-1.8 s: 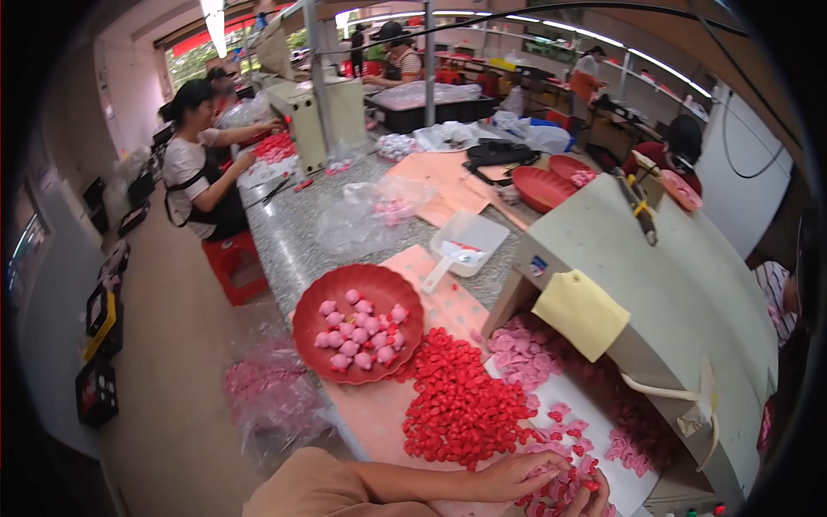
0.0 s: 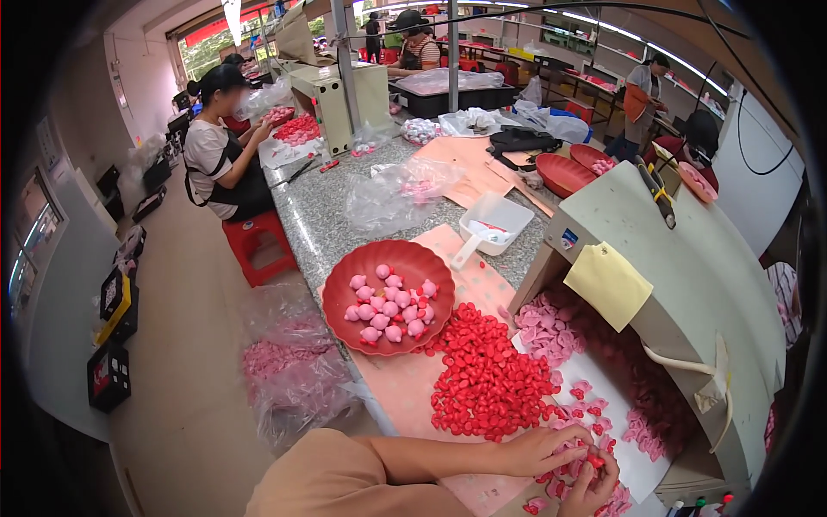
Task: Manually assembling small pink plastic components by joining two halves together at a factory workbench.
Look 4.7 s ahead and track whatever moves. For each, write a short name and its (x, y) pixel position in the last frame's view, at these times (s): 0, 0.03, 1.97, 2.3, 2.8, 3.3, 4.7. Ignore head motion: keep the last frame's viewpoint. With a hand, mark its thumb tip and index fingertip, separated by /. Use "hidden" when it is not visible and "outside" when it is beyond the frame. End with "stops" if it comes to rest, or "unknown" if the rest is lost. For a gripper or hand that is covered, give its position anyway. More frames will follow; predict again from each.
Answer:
small red plastic piece: (596, 460) (595, 460) (589, 475) (586, 473) (582, 470) (568, 461) (572, 457)
right hand: (588, 466)/(601, 453) (587, 466)/(599, 454) (577, 480)/(594, 466) unknown

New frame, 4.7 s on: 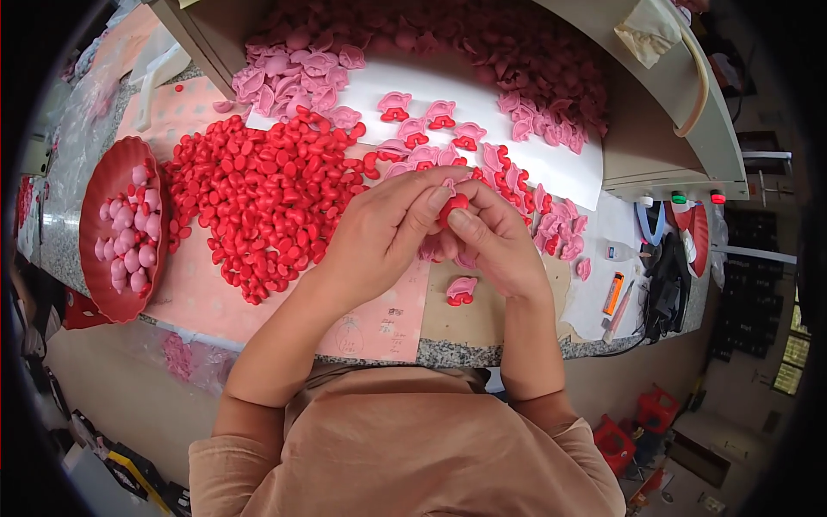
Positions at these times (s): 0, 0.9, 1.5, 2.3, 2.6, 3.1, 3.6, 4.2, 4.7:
small red plastic piece: (454, 208) (422, 223) (454, 226) (449, 243) (399, 188) hidden hidden hidden hidden
pink plastic half shell: (448, 187) (379, 202) (438, 213) (433, 231) (412, 179) hidden hidden hidden hidden
left hand: (442, 193)/(457, 175) (379, 200)/(376, 195) (432, 210)/(424, 218) (425, 223)/(418, 228) (390, 165)/(382, 169) (448, 128)/(415, 111) (426, 48)/(425, 23) (258, 99)/(260, 90) (444, 157)/(429, 149)
right hand: (453, 211)/(438, 199) (416, 253)/(417, 222) (438, 244)/(438, 225) (431, 256)/(423, 225) (464, 203)/(464, 203) (598, 183)/(573, 183) (556, 184)/(539, 191) (343, 196)/(354, 173) (448, 158)/(446, 155)

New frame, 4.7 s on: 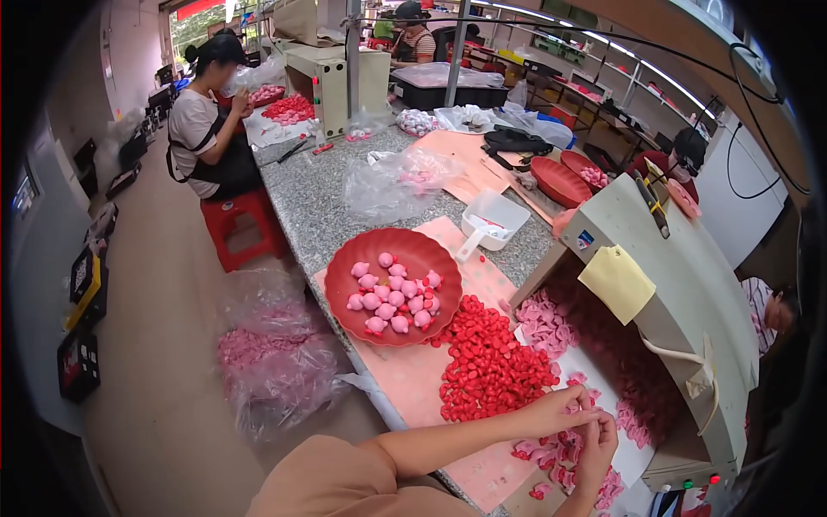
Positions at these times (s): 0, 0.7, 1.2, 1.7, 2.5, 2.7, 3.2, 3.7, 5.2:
small red plastic piece: hidden (596, 438) (583, 432) (565, 429) (567, 429) (563, 432) (561, 434) (569, 444) hidden
pink plastic half shell: hidden hidden (573, 411) (569, 417) (567, 422) (567, 423) (566, 426) (569, 434) hidden
left hand: (593, 417)/(585, 411) (591, 433)/(584, 440) (573, 414)/(582, 402) (571, 409)/(574, 406) (574, 418)/(565, 414) (573, 418)/(564, 414) (570, 418)/(562, 416) (571, 424)/(560, 423) (576, 387)/(566, 383)
right hand: (588, 419)/(587, 417) (595, 445)/(597, 434) (588, 435)/(589, 419) (569, 434)/(570, 418) (569, 434)/(571, 417) (566, 435)/(564, 420) (561, 433)/(554, 427) (563, 442)/(566, 433) (613, 444)/(607, 441)

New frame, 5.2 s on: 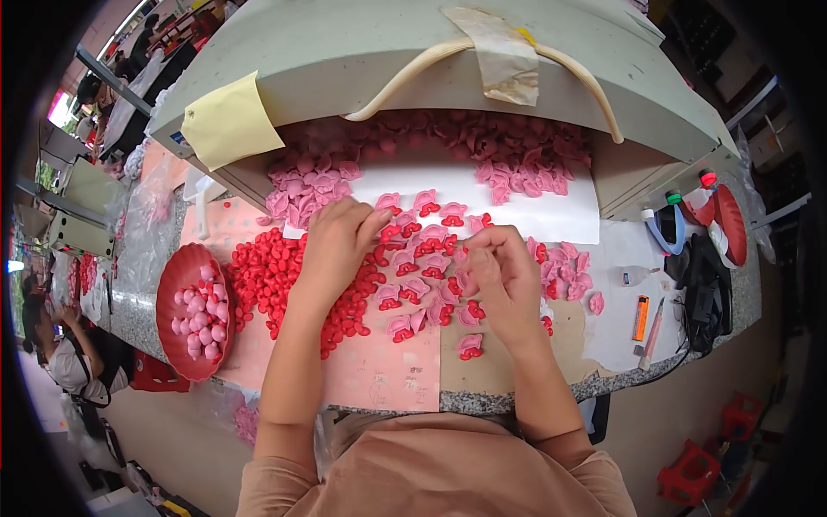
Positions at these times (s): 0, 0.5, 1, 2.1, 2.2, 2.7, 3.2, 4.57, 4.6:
small red plastic piece: hidden hidden hidden (436, 254) (429, 257) (450, 258) (441, 262) (438, 290) (439, 290)
pink plastic half shell: hidden hidden hidden (403, 262) (399, 259) (398, 257) (407, 258) (425, 283) (426, 282)
left hand: (383, 218)/(374, 222) (356, 196)/(345, 192) (353, 187)/(352, 178) (424, 265)/(428, 254) (419, 257)/(422, 248) (390, 254)/(410, 240) (411, 266)/(411, 240) (421, 285)/(413, 288) (421, 286)/(415, 289)
right hand: (477, 250)/(472, 247) (465, 240)/(458, 249) (370, 229)/(366, 222) (446, 254)/(444, 241) (441, 263)/(440, 248) (449, 263)/(445, 241) (446, 270)/(435, 239) (425, 300)/(425, 289) (425, 302)/(425, 290)

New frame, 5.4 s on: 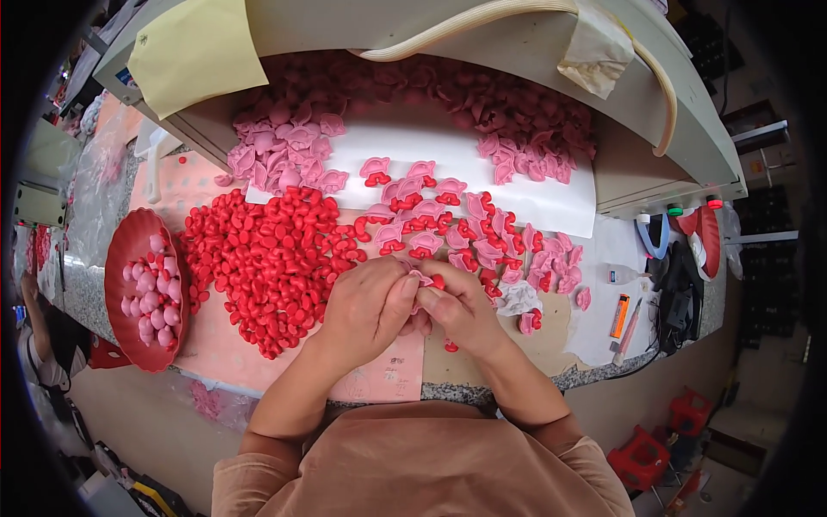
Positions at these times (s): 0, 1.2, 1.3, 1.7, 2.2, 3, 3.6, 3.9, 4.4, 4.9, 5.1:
small red plastic piece: (435, 282) (435, 279) (435, 277) (388, 247) (411, 271) (435, 301) hidden hidden hidden hidden hidden
pink plastic half shell: (420, 279) (420, 275) (420, 271) (388, 261) (397, 258) (418, 297) hidden hidden hidden hidden hidden
small red plastic piece: hidden hidden hidden hidden hidden hidden hidden hidden hidden (371, 226) (480, 209)
left hand: (413, 281)/(410, 277) (408, 266)/(412, 288) (409, 262)/(413, 287) (386, 242)/(375, 291) (393, 252)/(385, 285) (413, 297)/(405, 300) (457, 229)/(427, 222) (350, 169)/(336, 162) (348, 128)/(345, 118) (400, 82)/(384, 53) (397, 100)/(397, 75)
right hand: (413, 297)/(413, 297) (421, 285)/(407, 291) (423, 282)/(406, 290) (492, 244)/(437, 289) (464, 249)/(430, 289) (416, 313)/(407, 306) (580, 233)/(543, 242) (505, 233)/(497, 237) (341, 207)/(332, 193) (393, 240)/(392, 222) (487, 226)/(489, 207)

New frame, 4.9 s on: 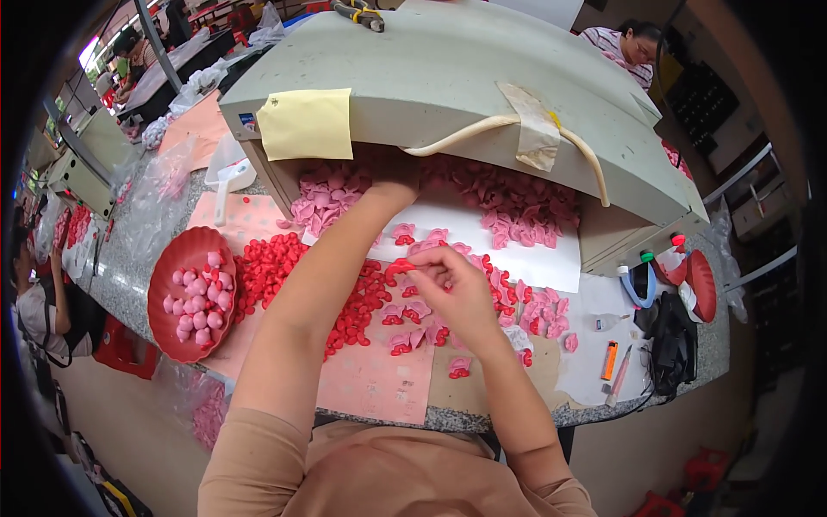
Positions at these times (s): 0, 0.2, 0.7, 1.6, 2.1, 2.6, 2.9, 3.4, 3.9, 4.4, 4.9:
small red plastic piece: (402, 266) (479, 258) (443, 277) (453, 281) (438, 287) (443, 290) (445, 304) (465, 310) stops
pink plastic half shell: hidden hidden hidden (413, 273) (427, 283) (431, 287) (431, 297) (451, 305) stops
left hand: (427, 169)/(416, 144) (424, 182)/(426, 162) (429, 275)/(435, 290) (405, 261)/(421, 252) (420, 282)/(429, 261) (427, 289)/(417, 292) (428, 301)/(420, 303) (441, 308)/(435, 311) (444, 305)/(430, 308) (446, 312)/(434, 314) (444, 311)/(439, 315)
right hand: (417, 278)/(417, 265) (483, 270)/(485, 257) (456, 288)/(453, 273) (457, 283)/(449, 265) (442, 293)/(436, 277) (441, 298)/(436, 286) (437, 310)/(427, 311) (451, 315)/(444, 316) (453, 304)/(439, 307) (455, 314)/(448, 319) (456, 304)/(443, 316)

